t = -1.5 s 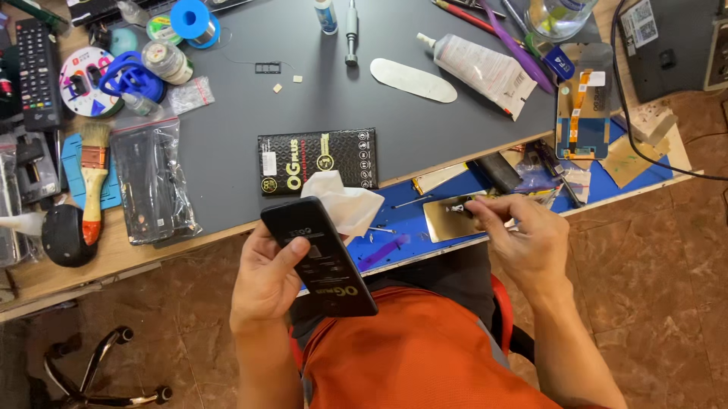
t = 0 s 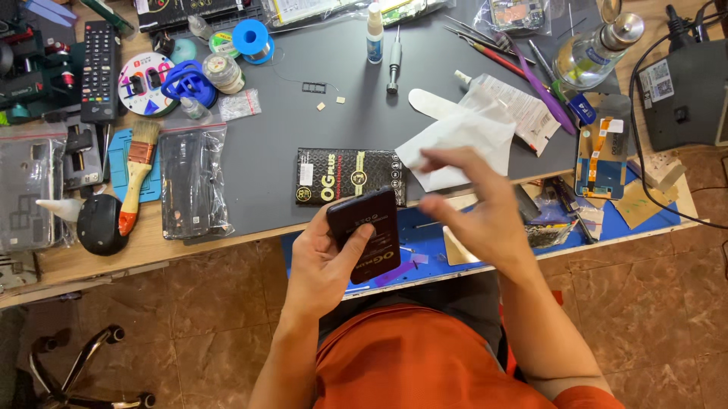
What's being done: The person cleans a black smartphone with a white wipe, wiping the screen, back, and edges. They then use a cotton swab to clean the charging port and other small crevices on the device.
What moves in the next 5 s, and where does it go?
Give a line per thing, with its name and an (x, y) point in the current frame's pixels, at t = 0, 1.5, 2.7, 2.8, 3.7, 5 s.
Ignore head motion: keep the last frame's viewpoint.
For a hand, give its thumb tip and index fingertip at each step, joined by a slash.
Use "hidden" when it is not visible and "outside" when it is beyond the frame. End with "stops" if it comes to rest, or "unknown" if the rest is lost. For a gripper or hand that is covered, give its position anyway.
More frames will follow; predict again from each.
black smartphone: (366, 234) (89, 367) (234, 298) (242, 296) (379, 268) (462, 237)
white wipe: (461, 142) (472, 149) (472, 149) (472, 149) (458, 206) (516, 191)
black tape dispenser: hidden outside (240, 156) (239, 157) (248, 161) (248, 161)
clear OG Plus printed film: (371, 242) (104, 364) (246, 307) (254, 304) (385, 280) (466, 250)
left hand: (367, 235)/(365, 206) (58, 372)/(62, 351) (217, 288)/(218, 271) (224, 287)/(223, 273) (374, 255)/(372, 231) (458, 214)/(464, 195)
right hand: (413, 202)/(424, 149) outside (261, 217)/(243, 189) (272, 222)/(255, 172) (505, 179)/(502, 187) (601, 167)/(562, 160)

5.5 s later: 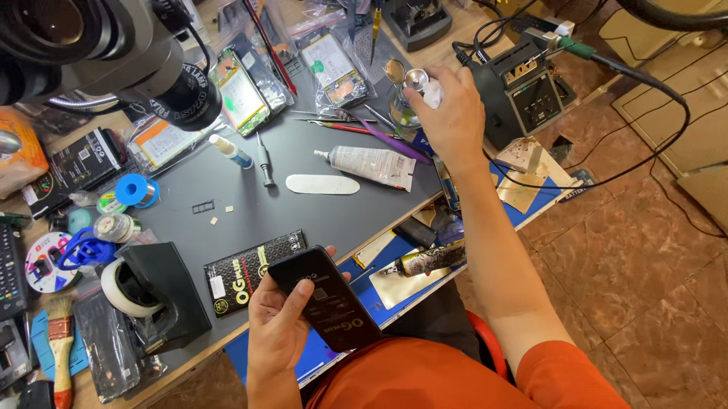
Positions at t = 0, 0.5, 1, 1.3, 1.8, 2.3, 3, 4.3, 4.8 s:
black smartphone: (324, 299) (313, 295) (309, 293) (299, 288) (284, 284) (292, 285) (295, 283) (296, 322) (305, 299)
white wipe: (431, 93) (434, 79) (435, 81) (419, 129) (338, 263) (315, 277) (302, 304) (327, 266) (307, 284)
clear OG Plus printed film: (332, 309) (321, 305) (315, 303) (306, 295) hidden hidden hidden (301, 333) (311, 337)
left hand: (305, 283)/(311, 259) (298, 280)/(298, 258) (297, 277)/(300, 266) (290, 277)/(292, 267) (296, 295)/(279, 272) (303, 298)/(285, 278) (296, 304)/(287, 276) (289, 291)/(285, 274) (312, 299)/(307, 282)
right hand: (408, 90)/(425, 73) (440, 71)/(440, 34) (411, 77)/(421, 73) (386, 115)/(388, 104) (316, 261)/(312, 248) (295, 297)/(287, 284) (292, 325)/(275, 309) (312, 288)/(299, 285) (287, 308)/(278, 309)

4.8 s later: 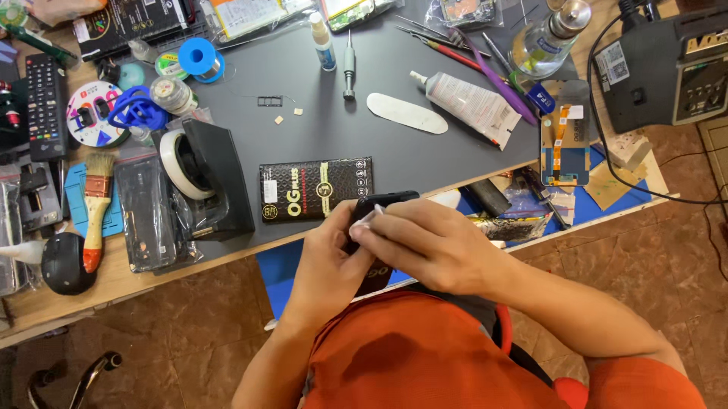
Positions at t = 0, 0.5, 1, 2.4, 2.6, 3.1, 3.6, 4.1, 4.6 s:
black smartphone: (375, 233) (362, 257) (347, 238) (368, 233) (366, 234) (360, 235) (340, 235) (304, 200) (312, 200)
white wipe: (370, 218) (360, 212) (340, 207) (376, 224) (360, 235) (396, 199) (455, 253) (407, 260) (389, 278)
clear OG Plus printed film: (373, 274) (366, 278) hidden hidden hidden hidden (351, 243) (318, 206) (337, 239)
left hand: (382, 235)/(381, 216) (368, 244)/(376, 216) (364, 230)/(364, 218) (373, 244)/(375, 215) (366, 244)/(367, 217) (363, 248)/(359, 223) (322, 233)/(317, 215) (266, 196)/(250, 182) (298, 205)/(287, 196)
right hand: (377, 237)/(362, 236) (372, 239)/(356, 228) (355, 215)/(343, 210) (395, 229)/(383, 213) (387, 242)/(365, 226) (410, 201)/(399, 188) (440, 203)/(447, 237) (369, 248)/(375, 233) (355, 296)/(357, 297)

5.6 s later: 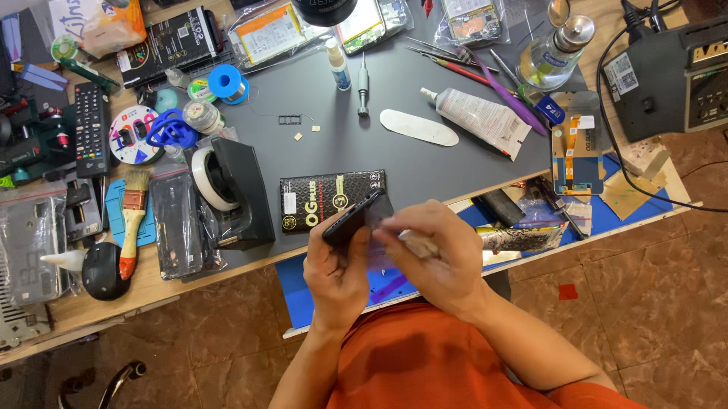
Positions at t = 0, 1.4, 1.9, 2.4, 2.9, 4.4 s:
black smartphone: (354, 219) (386, 239) (388, 245) (390, 251) (378, 242) (378, 247)
white wipe: (419, 244) (442, 240) (445, 238) (455, 241) (477, 207) (443, 241)
clear OG Plus printed film: (379, 233) (393, 270) (393, 259) (393, 248) (393, 236) (383, 265)
left hand: (355, 230)/(351, 216) (385, 254)/(384, 234) (393, 260)/(392, 231) (393, 263)/(393, 241) (379, 253)/(376, 229) (402, 279)/(378, 238)
right hand: (379, 232)/(386, 220) (399, 244)/(410, 230) (403, 249)/(403, 232) (413, 247)/(411, 233) (494, 181)/(462, 179) (405, 242)/(421, 238)

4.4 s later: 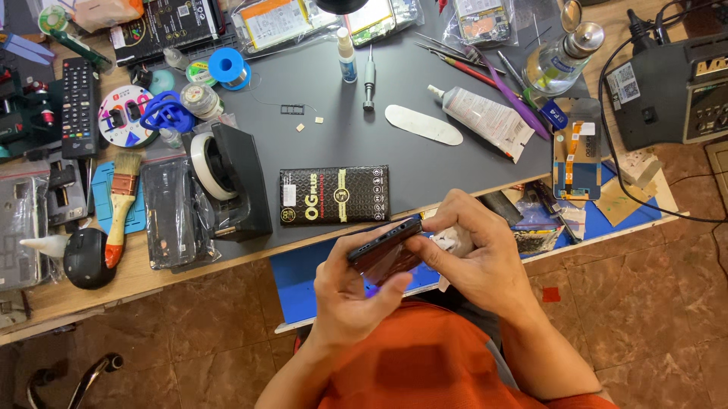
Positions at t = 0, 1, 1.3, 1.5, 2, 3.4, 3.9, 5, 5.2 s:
white wipe: (450, 240) (401, 226) (433, 201) (451, 187) (615, 99) (610, 93) (540, 179) (383, 247) (406, 211)
clear OG Plus printed film: (389, 261) (397, 246) (399, 242) (401, 239) (397, 252) (396, 251) (397, 257) hidden hidden
left hand: (408, 276)/(384, 234) (391, 250)/(389, 221) (383, 249)/(386, 223) (385, 254)/(384, 225) (379, 252)/(375, 228) (384, 249)/(382, 225) (386, 250)/(381, 224) (374, 252)/(383, 218) (386, 246)/(383, 221)
right hand: (412, 239)/(428, 235) (414, 243)/(401, 234) (405, 250)/(386, 242) (458, 170)/(450, 165) (643, 65)/(644, 37) (624, 38)/(627, 21) (571, 116)/(541, 114) (380, 264)/(382, 258) (408, 218)/(412, 211)

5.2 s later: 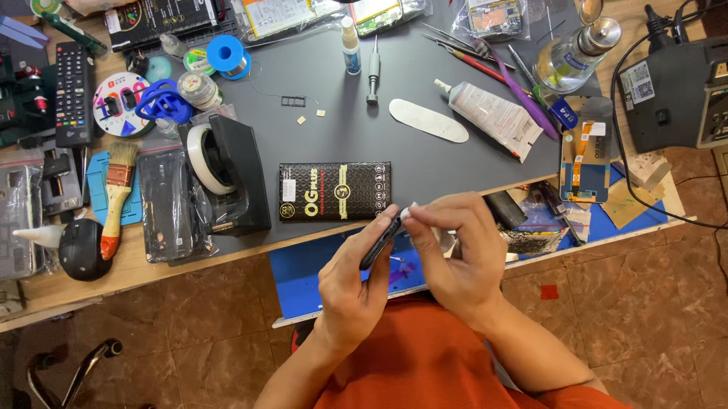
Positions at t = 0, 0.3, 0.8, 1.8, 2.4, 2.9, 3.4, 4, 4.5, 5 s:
black smartphone: (382, 241) (382, 245) (378, 243) (367, 252) (376, 282) (375, 262) (369, 271) (315, 257) (269, 280) (263, 289)
white wipe: (409, 212) (399, 226) (399, 222) (438, 205) (420, 189) (364, 249) (358, 237) (364, 208) (379, 230) (371, 213)
clear OG Plus printed film: hidden hidden hidden (381, 269) (381, 296) (378, 292) (376, 288) (330, 271) (290, 291) (277, 313)
left hand: (388, 247)/(385, 222) (390, 250)/(385, 224) (387, 247)/(383, 220) (371, 252)/(372, 227) (374, 266)/(379, 244) (388, 267)/(395, 236) (376, 258)/(382, 247) (319, 266)/(328, 239) (274, 291)/(269, 264) (269, 297)/(267, 273)
right hand: (411, 219)/(416, 213) (403, 230)/(407, 227) (403, 226)/(404, 218) (425, 190)/(424, 184) (426, 193)/(420, 190) (385, 269)/(366, 257) (368, 256)/(357, 240) (370, 222)/(363, 209) (370, 200)/(361, 193) (279, 295)/(282, 256)

